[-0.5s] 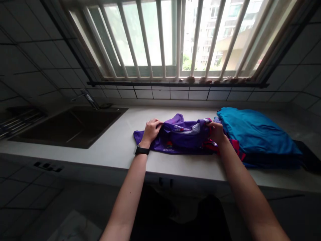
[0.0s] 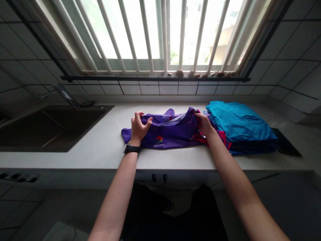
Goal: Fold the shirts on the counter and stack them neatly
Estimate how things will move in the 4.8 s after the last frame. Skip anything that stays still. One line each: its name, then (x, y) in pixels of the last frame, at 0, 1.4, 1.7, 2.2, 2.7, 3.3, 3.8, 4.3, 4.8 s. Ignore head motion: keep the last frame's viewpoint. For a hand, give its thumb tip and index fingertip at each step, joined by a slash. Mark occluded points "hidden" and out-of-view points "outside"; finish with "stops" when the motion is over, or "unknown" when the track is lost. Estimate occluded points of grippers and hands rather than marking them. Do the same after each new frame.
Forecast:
left hand: (151, 118)/(145, 114) (150, 120)/(148, 125) (154, 123)/(153, 129) (127, 110)/(123, 116) (142, 104)/(141, 101) (157, 141)/(155, 134) (144, 149)/(150, 149) (134, 138)/(127, 126) (142, 141)/(147, 141)
right hand: (193, 114)/(190, 114) (197, 114)/(197, 117) (196, 126)/(192, 123) (204, 121)/(204, 118) (194, 104)/(194, 99) (207, 120)/(202, 118) (197, 141)/(195, 137) (212, 150)/(208, 154) (194, 147)/(192, 150)

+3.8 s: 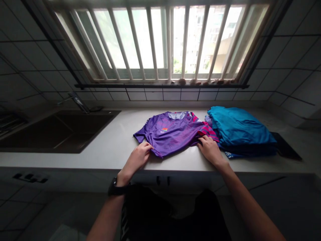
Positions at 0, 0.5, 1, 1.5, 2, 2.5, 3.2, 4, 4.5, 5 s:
purple shirt with pink patterned sleeve: (173, 135) (175, 139) (176, 139) (174, 148) (176, 145) (173, 149) (169, 146) stops
left hand: (150, 151)/(155, 152) (141, 141)/(134, 130) (148, 144)/(152, 144) (155, 167)/(156, 159) (150, 166)/(153, 162) (140, 133)/(139, 132) (125, 126)/(123, 126) (128, 127)/(129, 129) (130, 135)/(130, 131) (116, 130)/(117, 125)
right hand: (200, 144)/(197, 141) (214, 153)/(210, 157) (196, 149)/(195, 152) (199, 142)/(195, 141) (209, 125)/(207, 119) (189, 131)/(185, 128) (211, 119)/(210, 114) (205, 117)/(207, 118) unknown

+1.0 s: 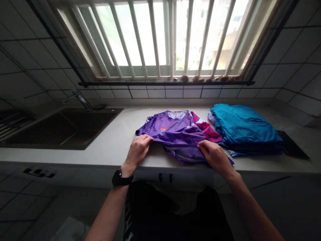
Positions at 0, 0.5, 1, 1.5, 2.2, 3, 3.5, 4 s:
purple shirt with pink patterned sleeve: (179, 137) (176, 146) (178, 143) (175, 146) (171, 144) stops
left hand: (150, 141)/(154, 141) (158, 164)/(159, 156) (153, 163)/(156, 159) (143, 130)/(142, 129) (128, 124)/(126, 124) (131, 124)/(132, 127) (133, 132)/(133, 128) (119, 128)/(120, 122)
right hand: (199, 147)/(197, 150) (201, 140)/(198, 139) (212, 123)/(210, 116) (191, 128)/(187, 126) (215, 117)/(214, 112) (208, 115)/(210, 116) unknown

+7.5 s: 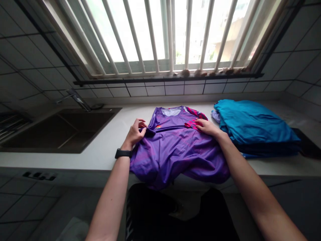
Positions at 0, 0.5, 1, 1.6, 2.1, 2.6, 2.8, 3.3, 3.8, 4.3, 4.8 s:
purple shirt with pink patterned sleeve: (176, 145) (176, 145) (177, 145) (177, 144) (176, 145) (177, 145) (176, 145) (178, 144) (177, 145) (179, 144) (178, 138)
left hand: (146, 128)/(145, 122) (146, 125)/(147, 127) (153, 131)/(154, 127) (156, 131)/(157, 127) (155, 132)/(154, 133) (155, 122)/(155, 121) (165, 135)/(163, 130) (163, 118)/(163, 120) (158, 132)/(161, 132) (148, 148)/(146, 147) (140, 137)/(141, 138)
right hand: (195, 125)/(192, 123) (192, 129)/(189, 128) (192, 128)/(189, 127) (192, 128)/(189, 127) (194, 128)/(190, 128) (193, 130)/(191, 128) (192, 125)/(191, 126) (190, 123)/(189, 125) (194, 129)/(191, 130) (202, 125)/(195, 125) (220, 136)/(216, 131)

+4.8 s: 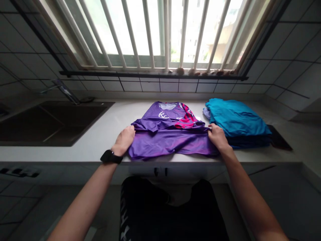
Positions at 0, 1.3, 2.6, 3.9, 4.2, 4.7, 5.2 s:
purple shirt with pink patterned sleeve: (172, 133) (165, 135) (166, 127) (164, 125) (167, 131) (168, 141) (165, 140)
left hand: (135, 131)/(136, 132) (106, 126)/(106, 124) (144, 118)/(139, 113) (167, 135)/(163, 129) (153, 134)/(141, 130) (144, 125)/(146, 119) (150, 170)/(163, 162)
right hand: (210, 131)/(206, 127) (219, 132)/(215, 134) (193, 113)/(190, 112) (183, 121)/(181, 117) (187, 129)/(188, 125) (182, 140)/(180, 141) (196, 166)/(187, 148)

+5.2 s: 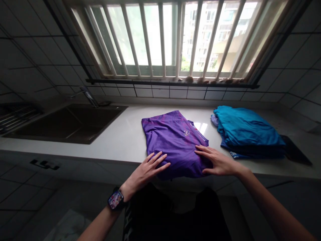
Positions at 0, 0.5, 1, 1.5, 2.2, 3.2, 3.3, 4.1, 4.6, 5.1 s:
purple shirt with pink patterned sleeve: (173, 144) (173, 144) (170, 146) (168, 142) (167, 141) (146, 128) (145, 128) (141, 126) stops
left hand: (157, 173)/(170, 165) (153, 161)/(160, 156) (141, 136)/(138, 146) (149, 136)/(146, 132) (151, 133)/(152, 131) (159, 128)/(151, 125) (159, 129)/(151, 127) (157, 127)/(156, 123) (164, 129)/(162, 125) (164, 129)/(158, 124)
right hand: (203, 172)/(193, 153) (204, 168)/(192, 161) (196, 140)/(192, 139) (188, 132)/(184, 127) (184, 136)/(183, 133) (197, 131)/(193, 130) (196, 131)/(193, 130) (195, 132)/(191, 131) (193, 132)/(190, 131) (192, 133)/(189, 132)

